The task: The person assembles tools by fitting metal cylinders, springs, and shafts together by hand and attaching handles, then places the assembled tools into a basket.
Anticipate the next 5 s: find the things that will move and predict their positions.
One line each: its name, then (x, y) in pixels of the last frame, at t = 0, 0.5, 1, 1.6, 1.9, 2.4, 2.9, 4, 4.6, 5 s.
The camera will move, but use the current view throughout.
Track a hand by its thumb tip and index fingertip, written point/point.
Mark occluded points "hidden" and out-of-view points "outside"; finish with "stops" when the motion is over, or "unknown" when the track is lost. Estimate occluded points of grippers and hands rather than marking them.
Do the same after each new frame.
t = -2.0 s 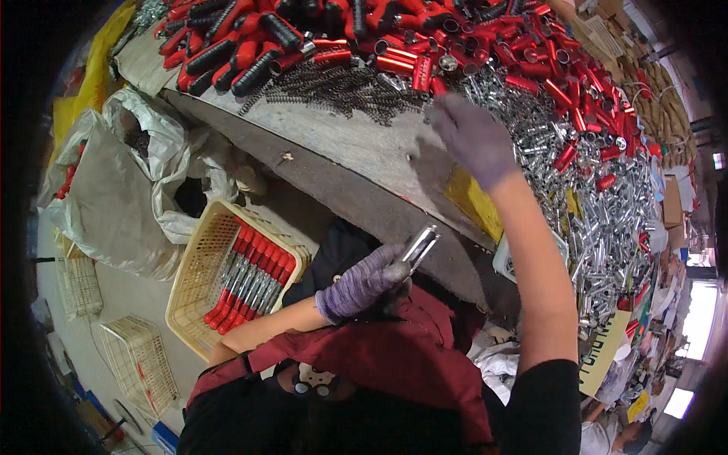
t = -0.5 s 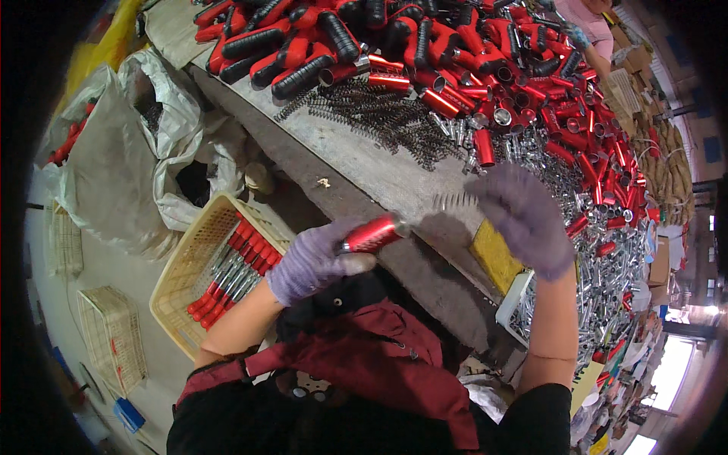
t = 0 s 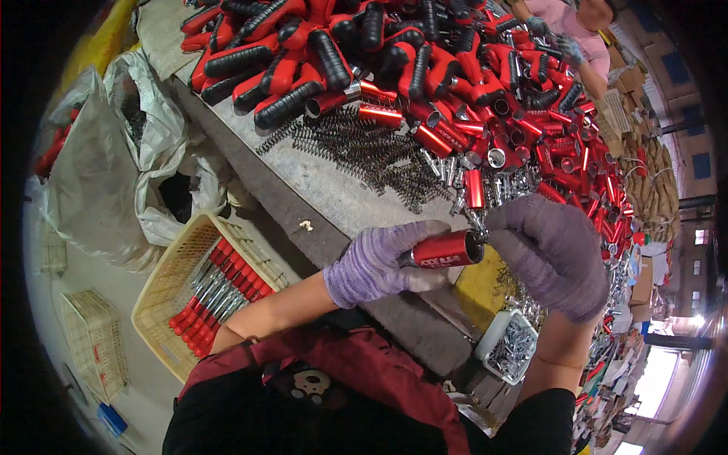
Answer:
chrome tool shaft assembly: (405, 259) (398, 254) (400, 257) (445, 329) (443, 335) (430, 344) (415, 352) (457, 329) (430, 336) (441, 283)
red metal sleeve: (446, 250) (440, 248) (433, 249) (477, 348) (470, 351) (456, 358) (438, 364) (482, 341) (451, 353) (451, 343)
red and black pistol-grip handle: hidden hidden (485, 60) (530, 385) (529, 386) (510, 399) (482, 395) (509, 391) (487, 397) (471, 405)
left hand: (434, 284)/(441, 230) (425, 280)/(417, 245) (422, 284)/(417, 250) (445, 359)/(451, 328) (444, 361)/(451, 331) (441, 360)/(451, 336) (426, 364)/(448, 341) (433, 335)/(440, 320) (431, 337)/(440, 328) (448, 305)/(438, 238)
right hand: (499, 236)/(497, 230) (489, 80)/(468, 93) (484, 73)/(505, 61) (531, 397)/(533, 381) (516, 398)/(522, 375) (494, 413)/(514, 384) (470, 404)/(484, 378) (506, 406)/(510, 373) (469, 410)/(495, 385) (456, 437)/(462, 398)

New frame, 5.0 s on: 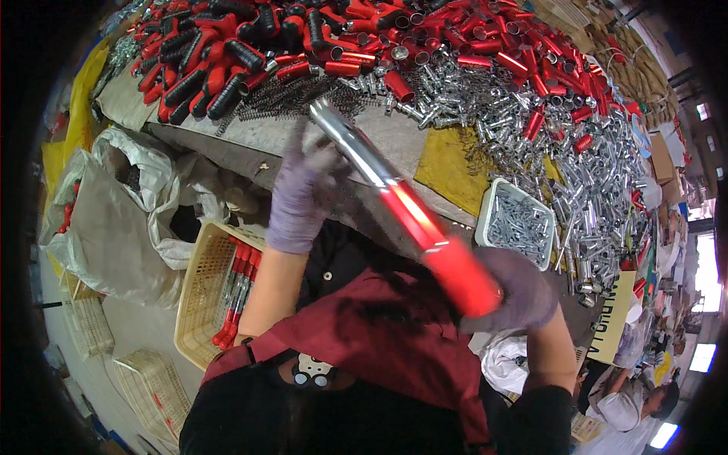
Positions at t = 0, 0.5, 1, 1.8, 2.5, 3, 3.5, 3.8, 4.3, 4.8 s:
chrome tool shaft assembly: (353, 146) (389, 220) (465, 244) (407, 265) (349, 284) (380, 293) (453, 253) (457, 253) (461, 259) (458, 266)
small chrome fitting: hidden (413, 113) (500, 233) hidden hidden hidden hidden hidden hidden hidden
short chrome tube: hidden hidden hidden hidden hidden hidden (593, 202) (503, 244) (493, 253) (489, 265)
left hand: (366, 160)/(343, 118) (396, 234)/(396, 226) (456, 271)/(457, 244) (414, 289)/(412, 269) (360, 287)/(369, 271) (389, 290)/(388, 274) (457, 278)/(452, 251) (467, 273)/(463, 250) (471, 281)/(464, 257) (466, 287)/(464, 264)
right hand: (462, 326)/(453, 275) (434, 132)/(435, 121) (489, 244)/(492, 231) (607, 159)/(609, 161) (604, 184)/(606, 177) (615, 183)/(618, 183) (587, 209)/(592, 193) (512, 255)/(508, 224) (504, 262)/(501, 236) (497, 271)/(498, 241)

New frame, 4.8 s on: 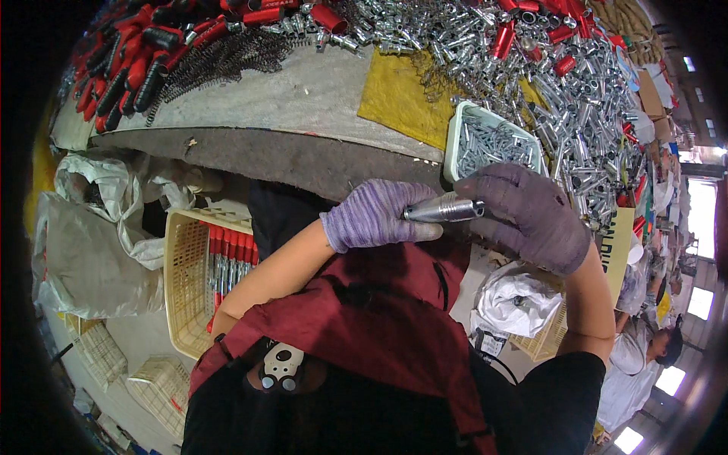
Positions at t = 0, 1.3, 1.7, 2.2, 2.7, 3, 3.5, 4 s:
chrome tool shaft assembly: (425, 212) (360, 240) (378, 249) (375, 237) hidden hidden hidden (364, 213)
red metal sleeve: hidden (396, 281) hidden hidden hidden hidden hidden (408, 248)
red and black pistol-grip handle: hidden (420, 313) (401, 273) (393, 255) hidden hidden hidden (446, 293)
short chrome tube: (462, 209) (313, 216) hidden hidden hidden hidden hidden hidden
left hand: (437, 237)/(434, 209) (358, 234)/(365, 231) (393, 257)/(398, 261) (386, 248)/(392, 250) (435, 283)/(446, 263) (431, 266)/(438, 248) (391, 270)/(393, 260) (334, 182)/(343, 171)
right hand: (470, 218)/(468, 179) (421, 320)/(415, 273) (389, 279)/(397, 263) (381, 260)/(391, 246) (379, 275)/(382, 255) (375, 261)/(378, 241) (362, 251)/(363, 231) (444, 270)/(427, 275)

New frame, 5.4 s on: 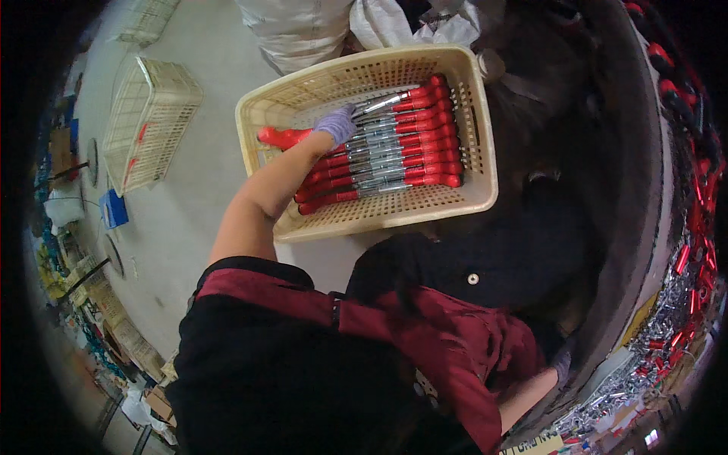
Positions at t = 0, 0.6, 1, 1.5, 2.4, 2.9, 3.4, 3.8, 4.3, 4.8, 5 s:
red metal sleeve: (307, 135) (329, 120) hidden hidden hidden hidden hidden hidden hidden hidden hidden
red and black pistol-grip handle: (279, 138) (307, 130) hidden hidden hidden hidden hidden hidden hidden hidden hidden
slim steel shaft: hidden hidden hidden hidden (589, 397) (589, 397) (591, 407) (599, 372) (610, 360) (639, 334) (606, 350)
chrome cylinder sleeve: hidden hidden hidden hidden hidden hidden hidden (613, 409) (656, 355) (634, 341) (608, 357)
left hand: (363, 115)/(367, 103) (298, 121)/(294, 117) (416, 53)/(408, 49) (698, 202)/(695, 174) (609, 390)/(613, 383) (604, 374)/(607, 370) (609, 394)/(618, 387) (602, 418)/(612, 411) (663, 363)/(661, 342) (624, 362)/(626, 349) (600, 374)/(608, 356)
right hand: (496, 302)/(490, 269) (580, 346)/(584, 327) (344, 390)/(347, 337) outside (589, 390)/(586, 392) (598, 417)/(598, 418) (592, 430)/(590, 418) (606, 405)/(598, 396) (621, 386)/(625, 374) (649, 373)/(647, 365) (641, 368)/(633, 369)

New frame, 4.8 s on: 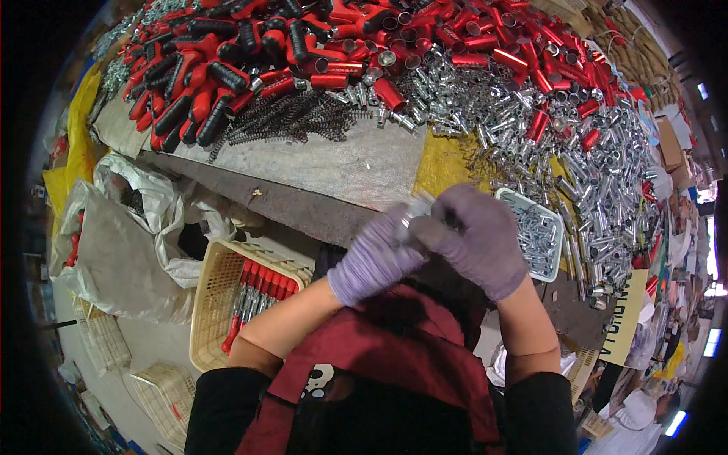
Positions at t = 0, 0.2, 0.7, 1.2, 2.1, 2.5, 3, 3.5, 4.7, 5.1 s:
slim steel shaft: (423, 202) (452, 241) (403, 200) (411, 215) (432, 159) (452, 153) (430, 151) (440, 134) (356, 161) (356, 156)
chrome cylinder sleeve: (405, 225) (423, 263) (387, 257) hidden hidden hidden hidden hidden hidden hidden
tangled wire springs: hidden hidden hidden hidden (530, 163) (520, 183) (548, 202) (543, 162) hidden hidden
left hand: (425, 248)/(423, 233) (436, 282)/(432, 257) (389, 225)/(404, 236) (404, 241)/(409, 249) (456, 202)/(443, 191) (478, 200)/(466, 182) (450, 199)/(449, 198) (442, 165)/(419, 142) (320, 171)/(318, 153) (320, 165)/(318, 149)
right hand: (423, 227)/(443, 209) (443, 223)/(467, 221) (466, 152)/(475, 143) (563, 136)/(555, 125) (557, 161)/(545, 145) (549, 183)/(524, 168) (572, 194)/(551, 174) (552, 147)/(546, 132) (279, 13)/(283, 11) (309, 21)/(303, 20)

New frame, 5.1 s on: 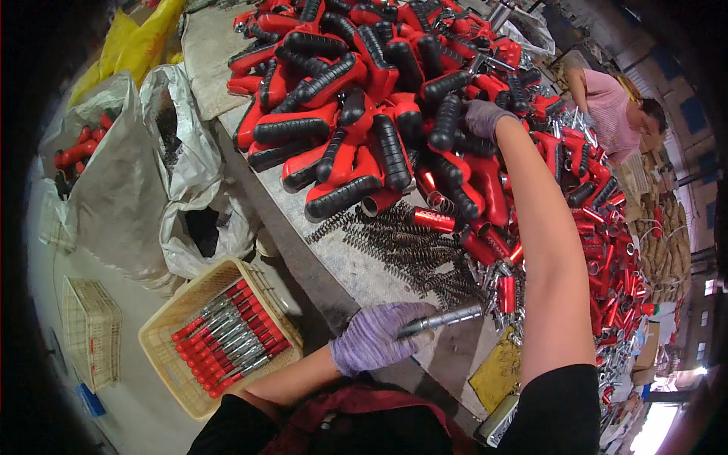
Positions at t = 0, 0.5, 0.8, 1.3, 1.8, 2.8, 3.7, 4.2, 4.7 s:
slim steel shaft: (444, 320) (434, 308) (471, 365) (484, 436) hidden hidden hidden hidden hidden
slotted chrome tube: hidden (604, 272) (549, 404) (548, 445) outside (475, 430) (472, 424) (422, 446) (404, 417)
left hand: (428, 337)/(429, 312) (418, 326)/(417, 299) (452, 383)/(451, 365) (477, 433)/(465, 441) outside/(472, 447) (465, 442)/(466, 432) (459, 445)/(464, 420) (407, 452)/(423, 435) (391, 429)/(400, 421)
right hand: (467, 124)/(460, 113) (588, 318)/(599, 292) (532, 424)/(532, 393) (560, 445)/(569, 427) (518, 441)/(509, 430) (511, 402)/(512, 393) (472, 447)/(482, 439) (427, 448)/(429, 439) (484, 332)/(488, 320)

